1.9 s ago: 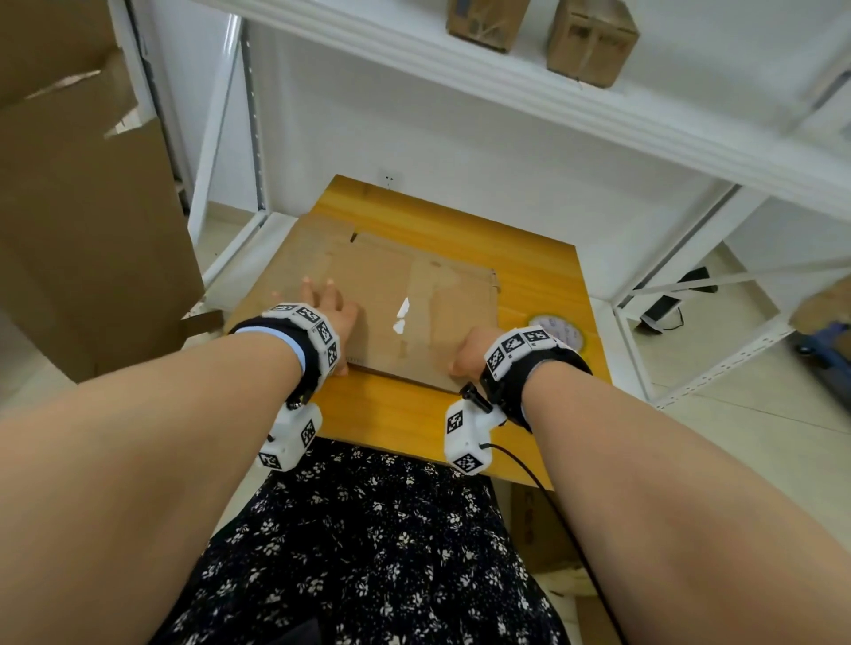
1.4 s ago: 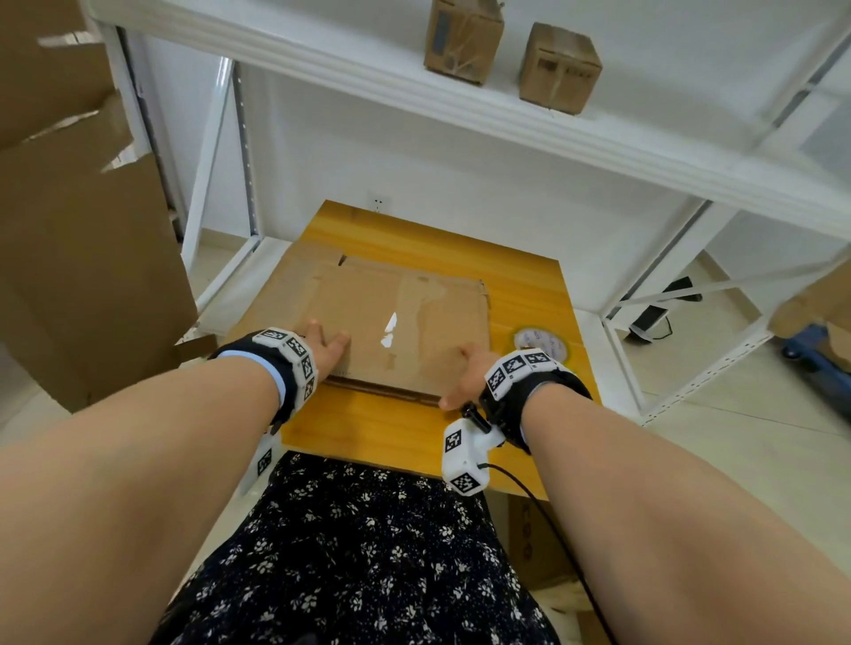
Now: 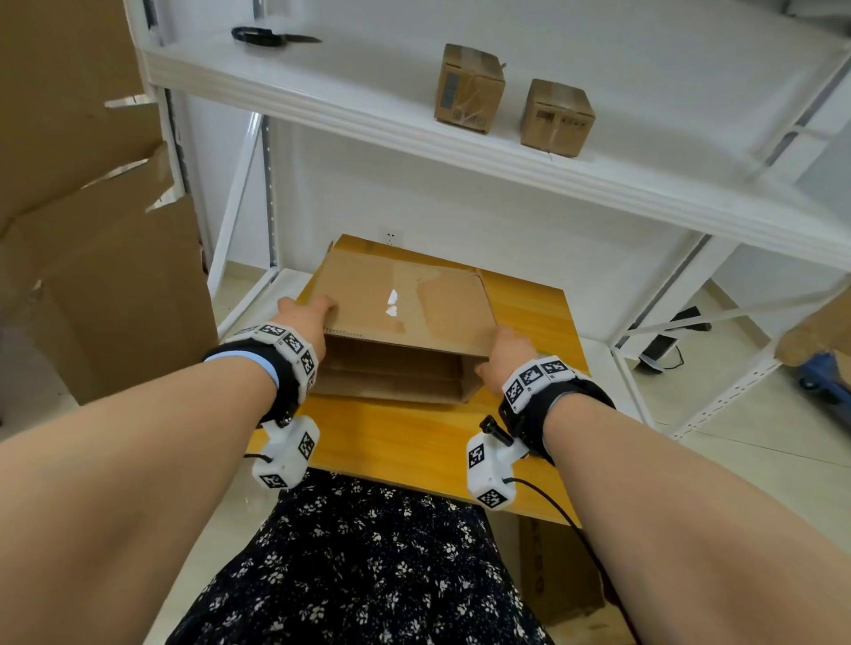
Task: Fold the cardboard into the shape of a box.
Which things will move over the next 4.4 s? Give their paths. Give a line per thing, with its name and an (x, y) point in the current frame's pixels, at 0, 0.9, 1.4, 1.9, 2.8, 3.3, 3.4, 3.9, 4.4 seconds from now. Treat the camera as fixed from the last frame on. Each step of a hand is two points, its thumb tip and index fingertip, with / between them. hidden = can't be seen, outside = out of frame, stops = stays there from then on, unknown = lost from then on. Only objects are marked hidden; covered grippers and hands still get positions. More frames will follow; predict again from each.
large brown cardboard box: (399, 326) (389, 318) (424, 267) (411, 285) (410, 287) (408, 287) stops
left hand: (300, 344)/(330, 304) (283, 315)/(310, 286) (331, 216)/(294, 198) (311, 199)/(286, 200) (335, 198)/(334, 184) (403, 211)/(356, 187) (401, 214)/(362, 178) (397, 222)/(359, 175) (392, 226)/(345, 175)
right hand: (480, 371)/(499, 339) (480, 361)/(487, 365) (532, 289)/(533, 292) (538, 240)/(539, 260) (538, 237)/(540, 219) (537, 224)/(539, 223) (539, 232)/(539, 227) (504, 216)/(517, 269) (476, 229)/(499, 245)

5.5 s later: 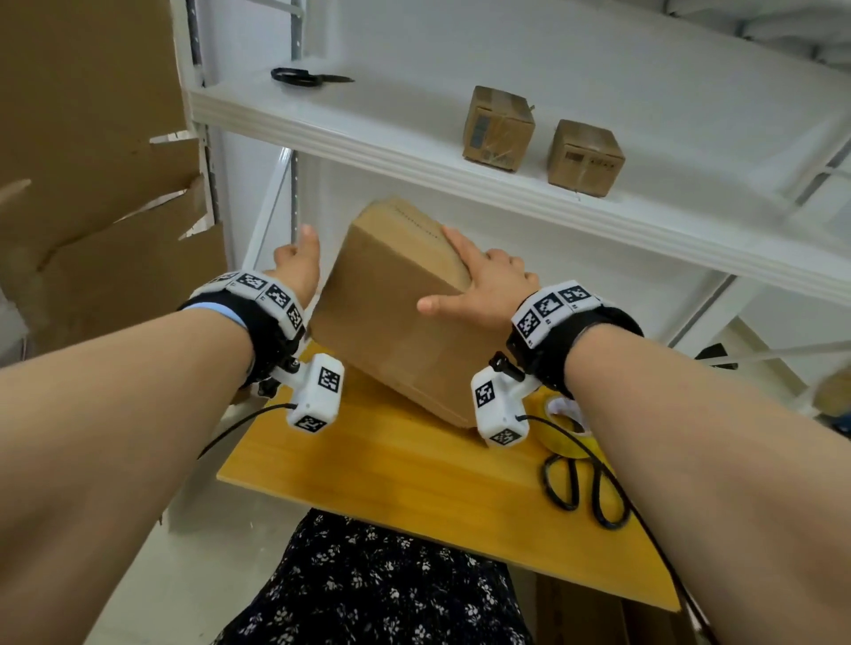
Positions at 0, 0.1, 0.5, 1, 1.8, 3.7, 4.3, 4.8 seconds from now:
large brown cardboard box: (406, 313) (411, 298) (424, 282) (435, 340) (435, 338) (426, 339) (442, 340) (446, 341)
left hand: (306, 221)/(282, 248) (294, 214)/(268, 260) (358, 136)/(347, 202) (411, 245)/(407, 264) (336, 250)/(363, 316) (340, 380)/(345, 376) (345, 324)/(323, 344) (360, 272)/(361, 327)
right hand: (418, 300)/(449, 225) (431, 279)/(475, 213) (456, 291)/(501, 247) (526, 215)/(518, 270) (516, 255)/(532, 282) (474, 246)/(509, 250) (481, 251)/(517, 252) (478, 251)/(515, 254)

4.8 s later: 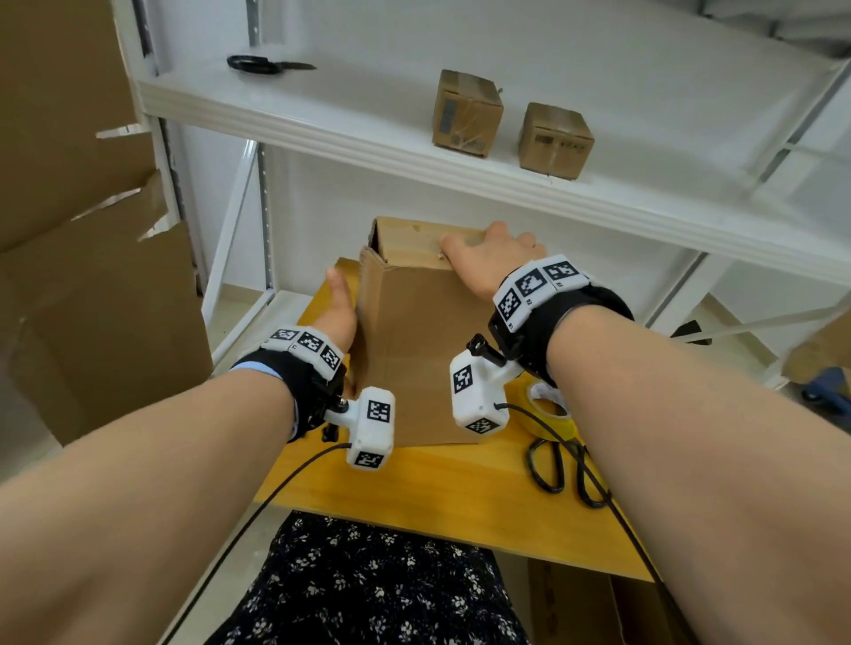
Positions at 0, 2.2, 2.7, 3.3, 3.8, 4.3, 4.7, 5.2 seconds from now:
large brown cardboard box: (425, 332) (409, 332) (389, 358) (403, 356) (433, 360) stops
left hand: (333, 266)/(339, 323) (322, 326)/(313, 339) (295, 274)/(328, 319) (375, 310)/(374, 277) (432, 335)/(415, 294) (450, 328)/(424, 291) (486, 333)/(478, 309) (492, 326)/(477, 314)
right hand: (453, 239)/(491, 240) (413, 267)/(426, 255) (395, 312)/(399, 288) (406, 324)/(413, 293) (477, 322)/(491, 309) (482, 327)/(499, 313) (522, 329)/(505, 312) (560, 374)/(554, 367)

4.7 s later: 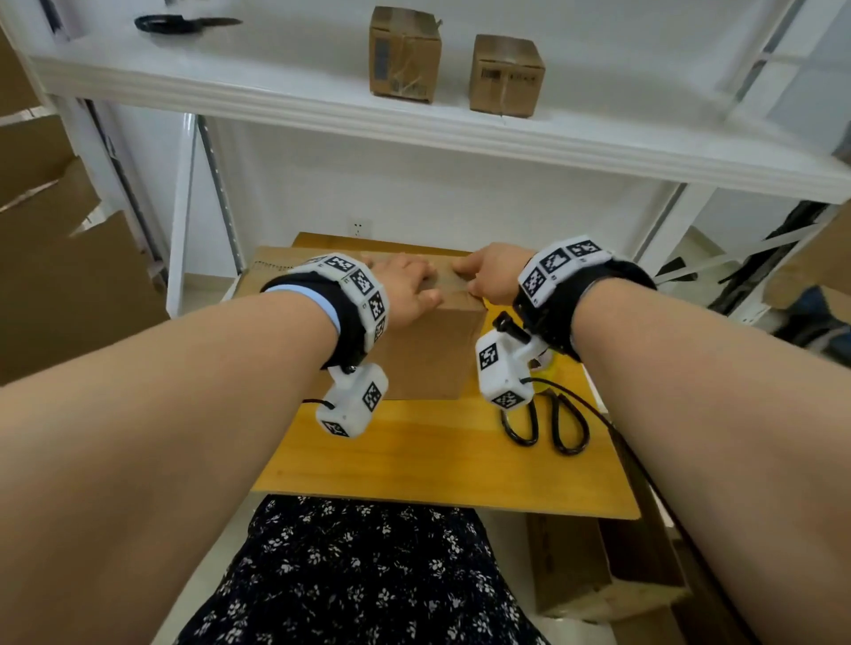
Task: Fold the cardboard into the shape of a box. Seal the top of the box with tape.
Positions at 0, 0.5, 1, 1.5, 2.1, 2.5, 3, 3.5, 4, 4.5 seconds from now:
roll of yellowish clear tape: (537, 367) (537, 367) (518, 359) (522, 238) (419, 201) (396, 208) (407, 220) (426, 214) (403, 200) (359, 199)
left hand: (438, 292)/(431, 268) (445, 284)/(430, 273) (444, 278)/(430, 267) (419, 260)/(431, 264) (418, 256)/(416, 240) (389, 249)/(389, 219) (390, 252)/(387, 214) (429, 217)/(416, 258) (417, 198)/(417, 211) (370, 202)/(380, 205)
right hand: (476, 283)/(460, 267) (525, 325)/(520, 319) (524, 379)/(528, 358) (523, 255)/(521, 245) (422, 243)/(429, 224) (462, 226)/(435, 232) (441, 236)/(437, 240) (458, 229)/(453, 224) (430, 238)/(432, 242) (418, 241)/(418, 244)

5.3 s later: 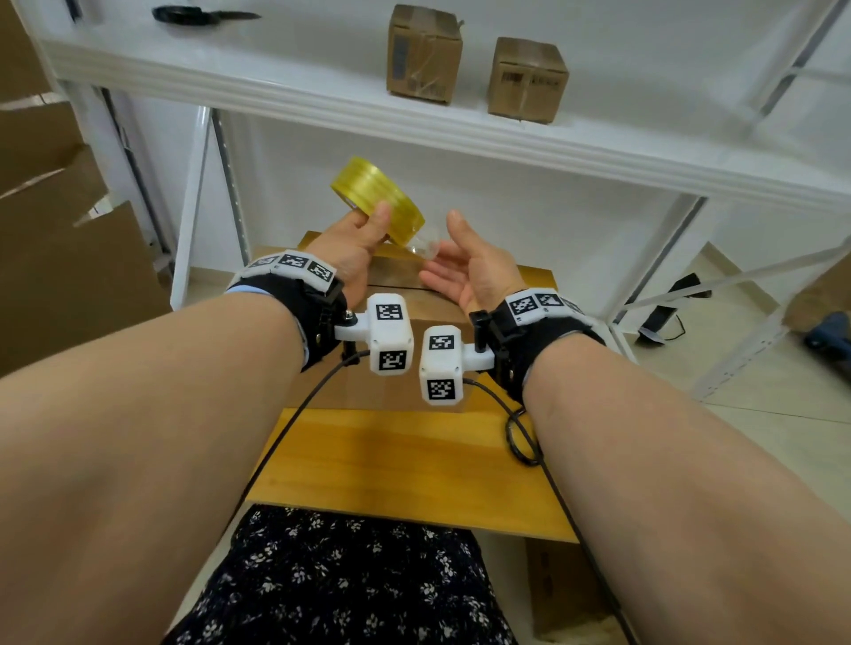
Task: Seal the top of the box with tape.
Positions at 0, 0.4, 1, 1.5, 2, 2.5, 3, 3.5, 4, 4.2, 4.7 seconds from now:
roll of yellowish clear tape: (378, 202) (387, 219) (382, 213) (388, 208) (423, 220) (421, 216) (419, 226) (446, 222) (471, 231) (448, 222) (459, 228)
left hand: (388, 205)/(403, 213) (418, 236)/(422, 226) (406, 214)/(418, 207) (397, 263)/(412, 222) (382, 244)/(349, 217) (428, 233)/(385, 232) (397, 207)/(393, 213) (412, 242)/(402, 236) (469, 247)/(443, 268) (441, 232)/(429, 248) (446, 217)/(422, 224)
right hand: (446, 217)/(433, 245) (439, 245)/(440, 247) (453, 240)/(443, 243) (455, 238)/(452, 243) (462, 241)/(456, 248) (469, 238)/(464, 245) (486, 256)/(485, 258) (500, 267)/(492, 267) (503, 270)/(490, 269) (499, 264)/(490, 267) (492, 263)/(491, 262)

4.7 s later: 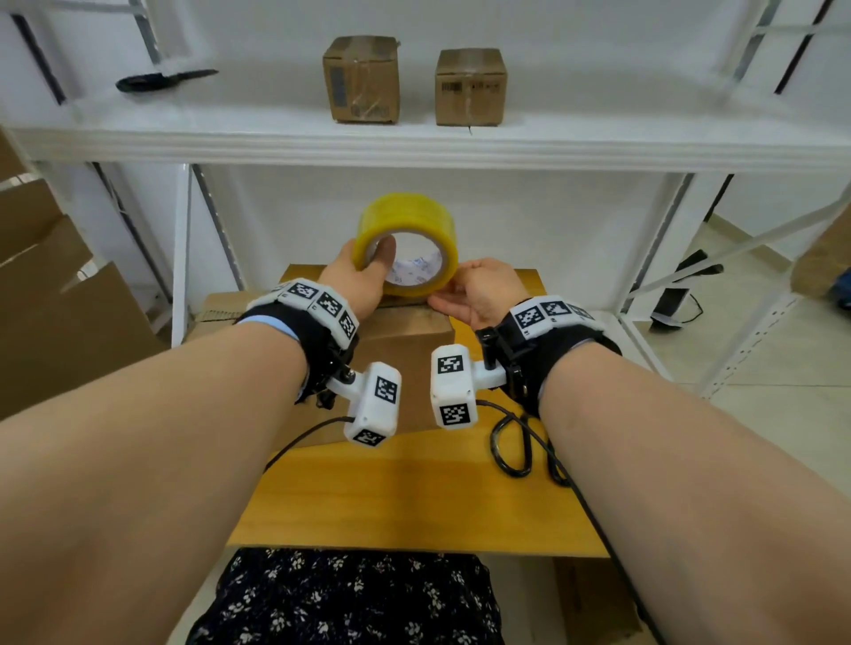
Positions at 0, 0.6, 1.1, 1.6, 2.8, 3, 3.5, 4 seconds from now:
roll of yellowish clear tape: (406, 245) (425, 237) (415, 244) (416, 244) (413, 258) (413, 260) (409, 260) (400, 259)
left hand: (387, 235)/(372, 246) (415, 233)/(400, 270) (413, 242)/(398, 263) (398, 225)/(397, 266) (395, 239)/(387, 259) (396, 240)/(387, 264) (390, 238)/(377, 273) (380, 244)/(380, 261)
right hand: (446, 274)/(443, 273) (449, 283)/(442, 275) (471, 285)/(459, 287) (490, 304)/(485, 303) (462, 329)/(454, 336) (462, 330)/(452, 339) (452, 344)/(447, 350) (453, 334)/(442, 341)

